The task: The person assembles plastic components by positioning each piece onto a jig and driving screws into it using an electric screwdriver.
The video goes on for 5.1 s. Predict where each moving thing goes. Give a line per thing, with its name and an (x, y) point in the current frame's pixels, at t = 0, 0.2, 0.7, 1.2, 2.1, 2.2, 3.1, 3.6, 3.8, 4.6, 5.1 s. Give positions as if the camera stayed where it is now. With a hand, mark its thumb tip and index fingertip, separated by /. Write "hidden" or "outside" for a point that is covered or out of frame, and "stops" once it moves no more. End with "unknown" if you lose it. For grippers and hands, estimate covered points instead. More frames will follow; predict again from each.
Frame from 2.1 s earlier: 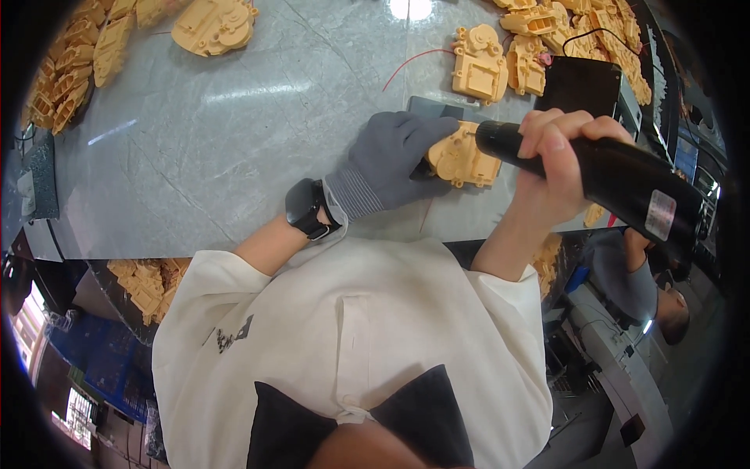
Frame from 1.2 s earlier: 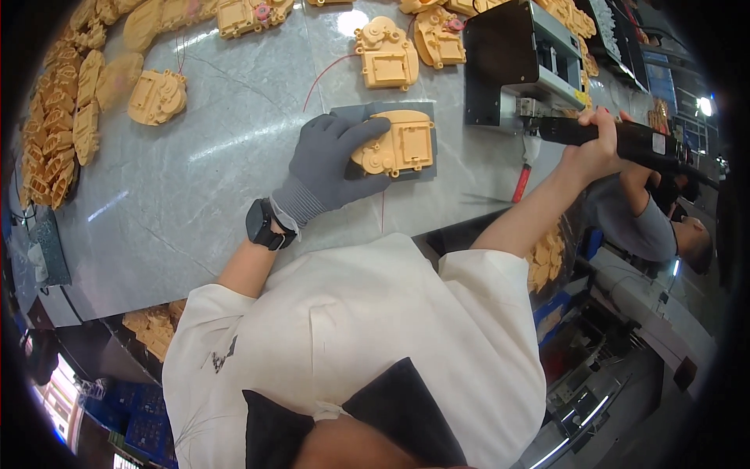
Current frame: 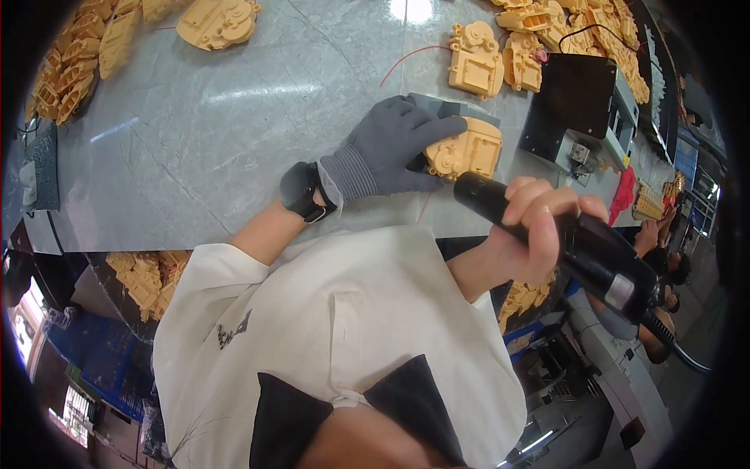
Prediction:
black electric screwdriver: (562, 240) (564, 239) (563, 239) (565, 238) (553, 241) (555, 239) (522, 226) (530, 240) (515, 237) (640, 211) (599, 271)
yellow plastic housing: (464, 149) (465, 149) (464, 149) (464, 148) (463, 146) (465, 146) (452, 133) (453, 134) (453, 134) (456, 149) (459, 149)
left hand: (437, 180)/(460, 125) (440, 181)/(460, 123) (434, 180)/(459, 125) (437, 176)/(461, 120) (431, 176)/(457, 120) (435, 176)/(461, 119) (419, 165)/(435, 114) (417, 166)/(437, 117) (419, 167)/(436, 115) (425, 180)/(448, 122) (429, 178)/(452, 117)
right hand: (544, 223)/(594, 196) (546, 220)/(597, 195) (541, 219)/(595, 196) (549, 214)/(598, 189) (511, 207)/(563, 192) (511, 198)/(562, 192) (473, 184)/(520, 169) (476, 191)/(529, 182) (466, 193)/(516, 184) (636, 185)/(650, 192) (577, 247)/(615, 238)

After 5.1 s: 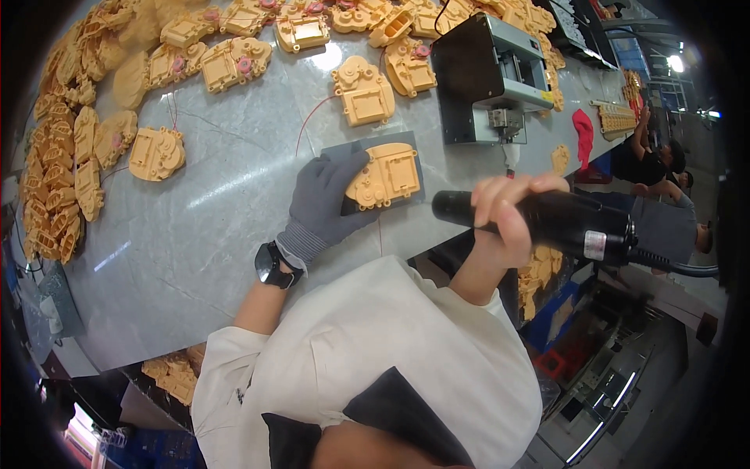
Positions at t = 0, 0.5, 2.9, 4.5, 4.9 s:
black electric screwdriver: (541, 220) (523, 203) (545, 211) (530, 215) (590, 201)
yellow plastic housing: (157, 154) (157, 154) (157, 154) (380, 178) (389, 172)
left hand: (371, 212)/(362, 153) (372, 213)/(363, 156) (146, 203)/(105, 196) (368, 219)/(380, 147) (397, 198)/(396, 139)
right hand: (505, 210)/(543, 180) (465, 190)/(501, 164) (544, 200)/(559, 179) (518, 203)/(537, 186) (585, 179)/(604, 174)

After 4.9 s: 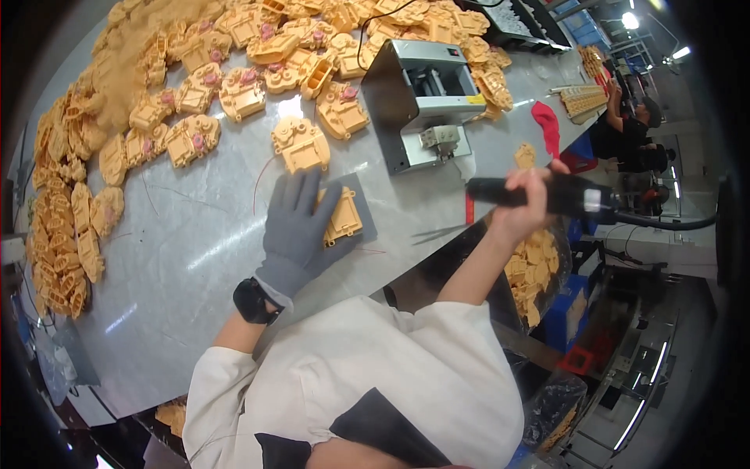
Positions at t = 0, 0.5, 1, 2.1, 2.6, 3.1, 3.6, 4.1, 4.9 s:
black electric screwdriver: (543, 195) (514, 128) (510, 148) (428, 218) (414, 219) (481, 217) (512, 156) (381, 261) (347, 264)
left hand: (347, 238)/(332, 184) (323, 253)/(299, 211) (317, 248)/(294, 207) (325, 255)/(306, 210) (325, 256)/(306, 210) (323, 256)/(304, 212) (322, 257)/(302, 212) (326, 254)/(306, 208) (325, 255)/(308, 208)
right hand: (529, 173)/(552, 161) (483, 111)/(504, 101) (471, 138)/(493, 128) (397, 214)/(421, 169) (374, 217)/(404, 186) (468, 207)/(494, 172) (490, 142)/(513, 121) (353, 259)/(388, 215) (319, 262)/(333, 227)

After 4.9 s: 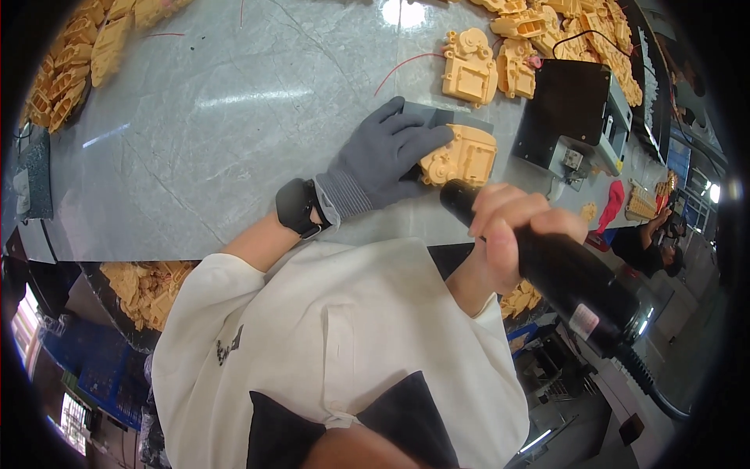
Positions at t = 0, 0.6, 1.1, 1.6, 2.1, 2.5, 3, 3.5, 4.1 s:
black electric screwdriver: (543, 260) (630, 263) (607, 273) (634, 215) (600, 228) (593, 183) (586, 160) (592, 227) (581, 259)
yellow plastic housing: (458, 156) (454, 157) (457, 155) (455, 155) (450, 155) (453, 157) (452, 158) (460, 159) (123, 286)
left hand: (420, 185)/(449, 133) (421, 184)/(445, 132) (424, 182)/(444, 124) (421, 184)/(441, 123) (421, 182)/(437, 119) (425, 184)/(443, 122) (422, 183)/(443, 123) (446, 189)/(450, 115) (124, 289)/(120, 298)
right hand: (500, 230)/(551, 215) (635, 244)/(654, 247) (612, 243)/(639, 244) (630, 188)/(648, 197) (584, 201)/(632, 180) (546, 135)/(592, 115) (528, 115)/(572, 96) (601, 214)/(621, 193) (596, 255)/(608, 247)

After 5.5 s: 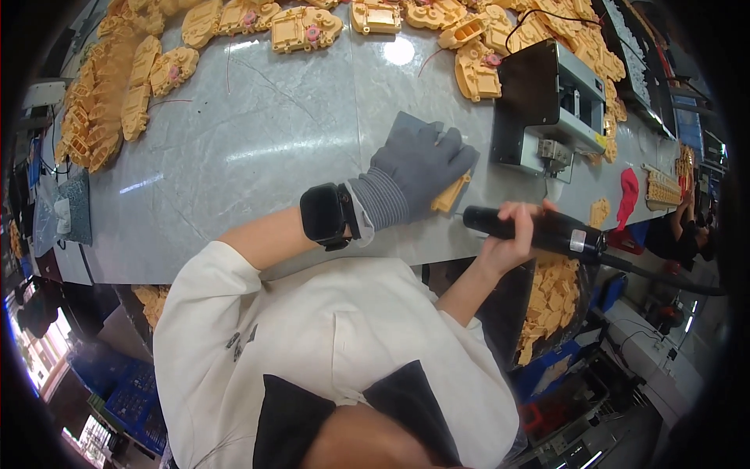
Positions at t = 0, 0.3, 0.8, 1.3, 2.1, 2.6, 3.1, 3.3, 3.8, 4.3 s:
black electric screwdriver: (537, 231) (551, 241) (629, 186) (636, 205) (542, 244) (534, 230) (632, 242) (629, 191) (506, 261) (480, 242)
yellow plastic housing with red wire: (443, 185) (446, 178) (417, 177) (428, 174) stops
left hand: (438, 210)/(456, 149) (446, 199)/(479, 143) (405, 202)/(419, 145) (408, 207)/(417, 154) (411, 206)/(416, 153) (410, 206)/(417, 153) (410, 212)/(420, 160) (410, 209)/(420, 155) stops
right hand: (524, 207)/(547, 199) (545, 221)/(570, 210) (617, 159)/(640, 161) (628, 173)/(649, 175) (516, 220)/(562, 193) (497, 200)/(547, 189) (632, 214)/(653, 213) (616, 162)/(637, 166) (483, 241)/(551, 216) (443, 212)/(484, 193)

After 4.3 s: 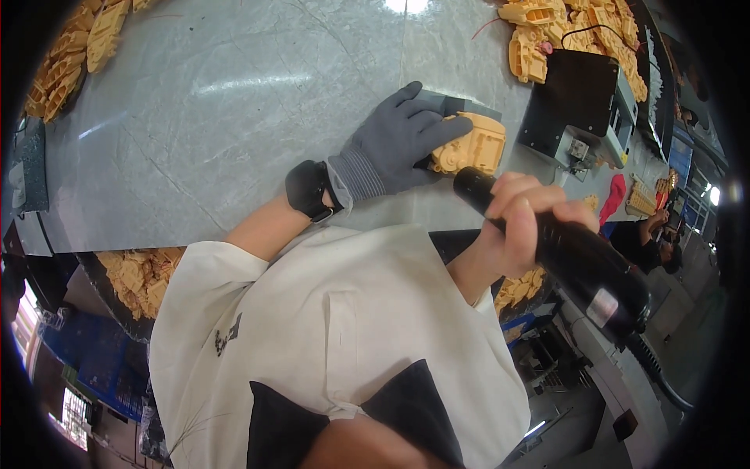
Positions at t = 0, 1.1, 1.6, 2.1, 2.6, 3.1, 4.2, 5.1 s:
black electric screwdriver: (557, 249) (606, 251) (635, 207) (607, 205) (600, 177) (600, 167) (596, 260) (563, 223)
left hand: (436, 169)/(468, 121) (437, 172)/(463, 114) (433, 177)/(459, 116) (443, 171)/(456, 108) (442, 175)/(457, 113) (454, 180)/(465, 105) (42, 197)/(31, 193) outside
right hand: (521, 207)/(569, 202) (611, 218)/(634, 222) (628, 181)/(646, 187) (592, 162)/(643, 149) (551, 116)/(600, 115) (542, 115)/(587, 114) (604, 253)/(624, 240) (557, 192)/(577, 195)

